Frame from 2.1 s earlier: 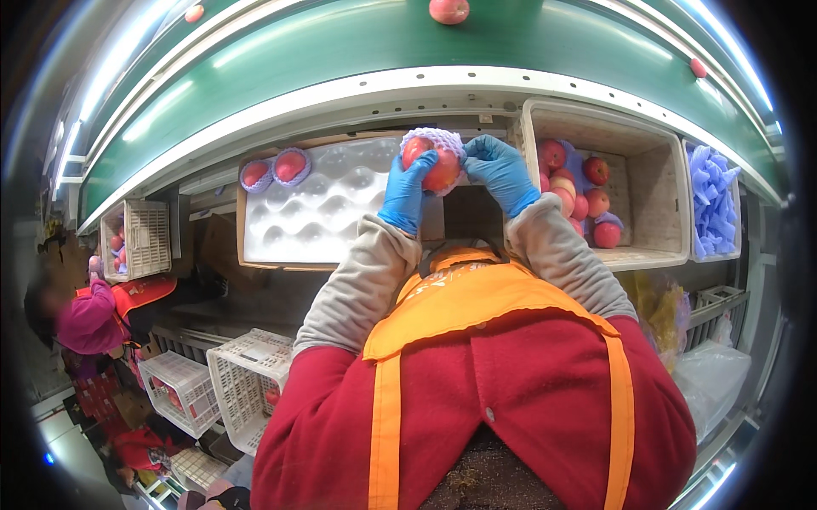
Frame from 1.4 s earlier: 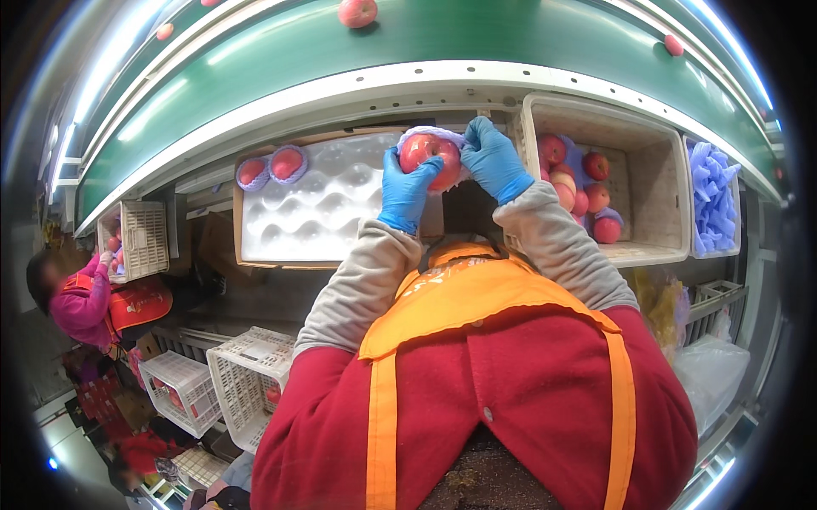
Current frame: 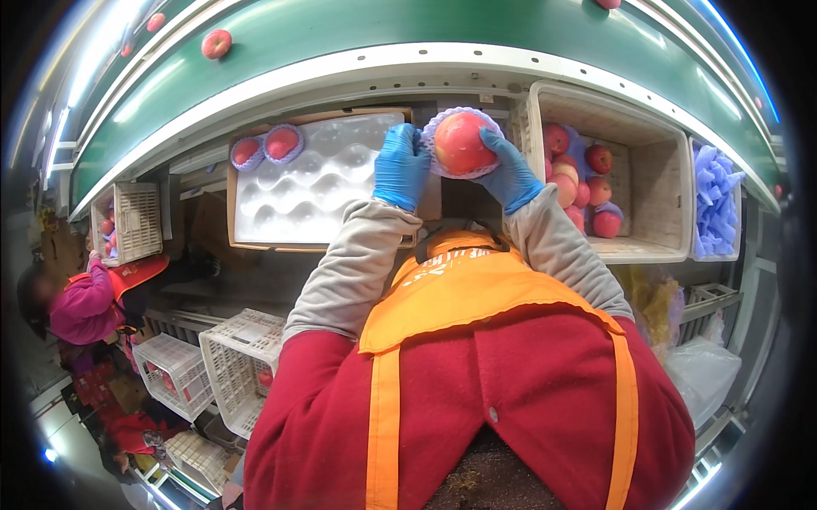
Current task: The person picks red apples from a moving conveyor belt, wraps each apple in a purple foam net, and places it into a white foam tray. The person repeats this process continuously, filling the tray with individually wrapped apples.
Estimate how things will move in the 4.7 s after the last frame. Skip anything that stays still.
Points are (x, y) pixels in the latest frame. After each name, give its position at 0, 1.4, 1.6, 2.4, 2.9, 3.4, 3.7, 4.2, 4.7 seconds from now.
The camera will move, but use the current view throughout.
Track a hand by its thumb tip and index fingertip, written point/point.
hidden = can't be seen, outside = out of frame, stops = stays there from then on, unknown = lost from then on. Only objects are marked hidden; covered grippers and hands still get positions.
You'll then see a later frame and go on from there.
red apple: (463, 143) (467, 133) (467, 132) (451, 158) (441, 147) (448, 159) (446, 166) (417, 176) (368, 194)
purple foam net: (460, 144) (468, 137) (466, 135) (453, 159) (443, 147) (448, 156) (448, 161) (424, 172) (375, 193)
left hand: (426, 141)/(421, 137) (434, 138)/(433, 140) (434, 139)/(430, 141) (442, 144)/(441, 124) (434, 141)/(416, 118) (429, 143)/(423, 114) (420, 144)/(426, 123) (443, 203)/(393, 137) (389, 210)/(343, 157)
right hand: (488, 131)/(464, 119) (490, 125)/(472, 117) (490, 125)/(473, 113) (476, 138)/(452, 126) (463, 152)/(471, 142) (464, 140)/(447, 125) (447, 154)/(443, 134) (437, 139)/(410, 156) (374, 158)/(366, 176)

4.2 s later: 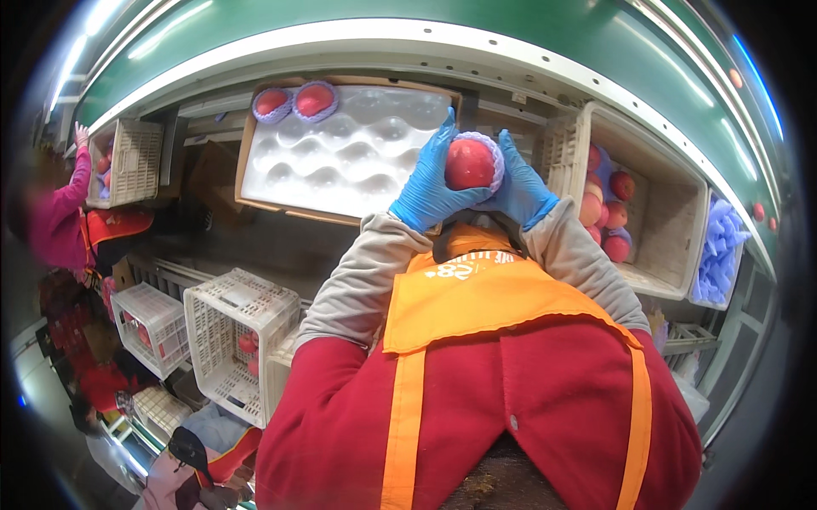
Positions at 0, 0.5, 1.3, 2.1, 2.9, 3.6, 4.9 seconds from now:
red apple: (470, 166) (411, 172) (290, 133) (281, 130) stops
purple foam net: (477, 163) (414, 172) (292, 130) (283, 130) stops
red apple: (757, 210) (757, 210) (757, 210) (757, 210) (757, 210) (757, 210) outside
purple foam net: (619, 235) hidden hidden (621, 237) (647, 171) (614, 160) (428, 36)
left hand: (489, 199)/(452, 120) (428, 193)/(391, 127) (297, 144)/(284, 110) (459, 102)/(466, 73) (635, 173)/(629, 173) (578, 127)/(590, 135) (466, 59)/(433, 29)
right hand: (497, 133)/(462, 143) (420, 136)/(404, 152) (394, 175)/(390, 145) (615, 247)/(617, 247) (630, 179)/(638, 180) (624, 170)/(613, 153) (547, 31)/(558, 3)

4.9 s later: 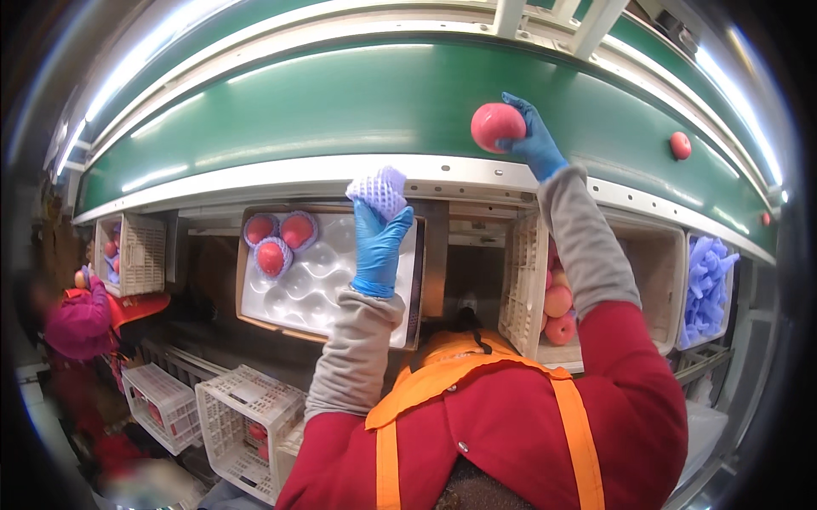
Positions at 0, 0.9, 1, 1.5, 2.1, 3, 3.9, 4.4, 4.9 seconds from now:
red apple: (498, 127) (357, 287) (348, 293) (363, 278) (373, 264) (391, 276) (382, 295) (364, 282) (346, 229)
purple foam net: (378, 191) (398, 265) (391, 269) (396, 267) (376, 249) (381, 264) (380, 282) (366, 271) (349, 229)
left hand: (415, 208)/(385, 174) (319, 290)/(356, 253) (309, 291)/(348, 255) (357, 278)/(358, 255) (401, 272)/(349, 245) (402, 281)/(365, 249) (362, 270)/(375, 253) (387, 299)/(340, 251) (349, 244)/(344, 201)
right hand: (499, 142)/(509, 101) (405, 242)/(381, 252) (406, 234)/(382, 246) (395, 242)/(396, 242) (390, 271)/(394, 251) (398, 251)/(390, 243) (382, 272)/(373, 264) (359, 267)/(362, 255) (527, 241)/(526, 225)

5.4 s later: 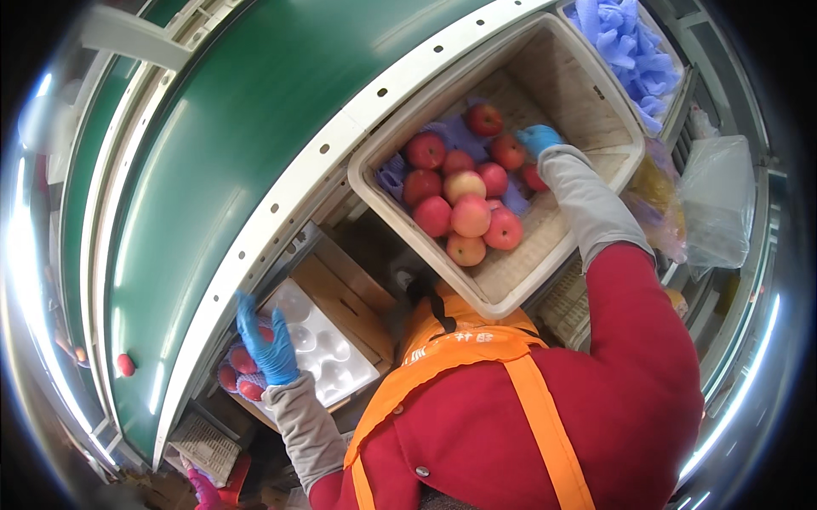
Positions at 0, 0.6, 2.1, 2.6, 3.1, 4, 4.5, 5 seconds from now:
red and yellow apple: outside outside outside outside outside (122, 303) (181, 332) (261, 433)
purple foam net: hidden (454, 133) (341, 290) (307, 303) (282, 332) (241, 400) (205, 414) (244, 410)
left hand: (278, 313)/(249, 297) (409, 197)/(396, 172) (339, 303)/(330, 268) (302, 306)/(279, 285) (248, 342)/(248, 320) (241, 409)/(233, 398) (215, 407)/(201, 402) (262, 444)/(245, 409)
right hand: (518, 139)/(523, 138) (461, 152)/(458, 143) (349, 301)/(343, 289) (307, 308)/(300, 301) (264, 314)/(258, 321) (139, 294)/(116, 270) (186, 343)/(176, 342) (228, 363)/(243, 367)

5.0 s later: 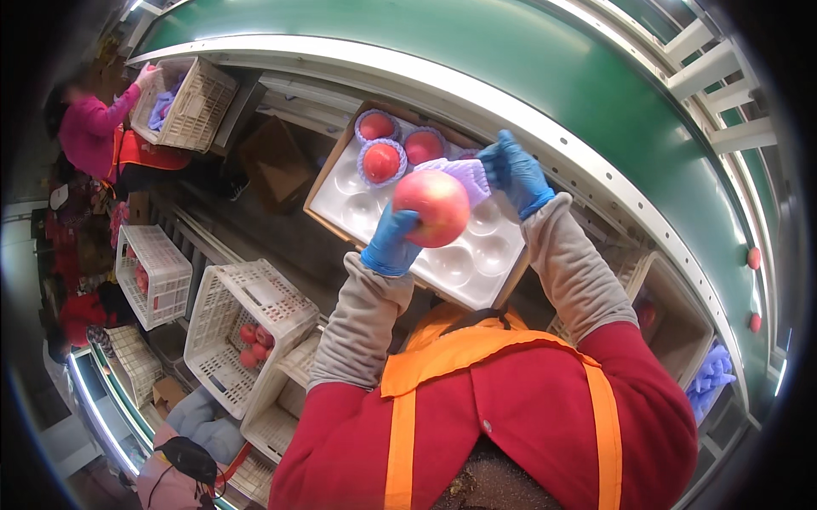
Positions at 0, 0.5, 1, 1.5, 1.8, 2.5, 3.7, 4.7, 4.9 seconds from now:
red and yellow apple: (430, 208) (374, 233) (396, 215) (394, 214) (415, 223) (414, 249) (345, 169) (355, 174) (355, 174)
purple foam net: (457, 178) (425, 220) (402, 197) (405, 197) (423, 214) (424, 239) (348, 170) (357, 177) (357, 177)
left hand: (413, 212)/(427, 173) (363, 221)/(389, 197) (431, 212)/(386, 190) (430, 215)/(376, 188) (434, 228)/(401, 176) (442, 270)/(402, 197) (357, 179)/(346, 135) (377, 132)/(371, 115) (370, 131)/(354, 112)
right hand: (481, 147)/(464, 162) (449, 195)/(438, 191) (430, 217)/(436, 212) (431, 222)/(436, 206) (436, 200)/(431, 188) (424, 231)/(413, 212) (390, 154)/(390, 130) (386, 129)/(383, 129) (421, 131)/(412, 116)

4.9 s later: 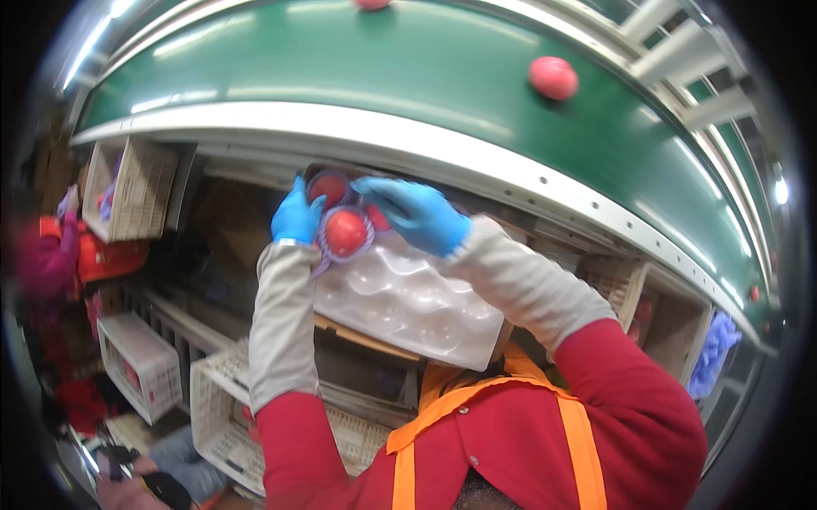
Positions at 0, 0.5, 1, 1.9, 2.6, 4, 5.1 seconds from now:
red apple: (553, 78) (537, 61) (693, 209) hidden hidden hidden hidden
purple foam net: hidden hidden (607, 361) (661, 298) (657, 312) (660, 322) (630, 288)
left hand: (326, 196)/(305, 175) (506, 86)/(497, 34) (598, 137)/(602, 97) (659, 309)/(655, 302) (657, 314)/(660, 310) (646, 285)/(644, 280) (636, 290)/(637, 266)
right hand: (386, 202)/(372, 185) (650, 363)/(660, 349) (618, 351)/(618, 347) (663, 308)/(663, 303) (659, 320)/(658, 314) (667, 330)/(668, 317) (627, 301)/(631, 291)

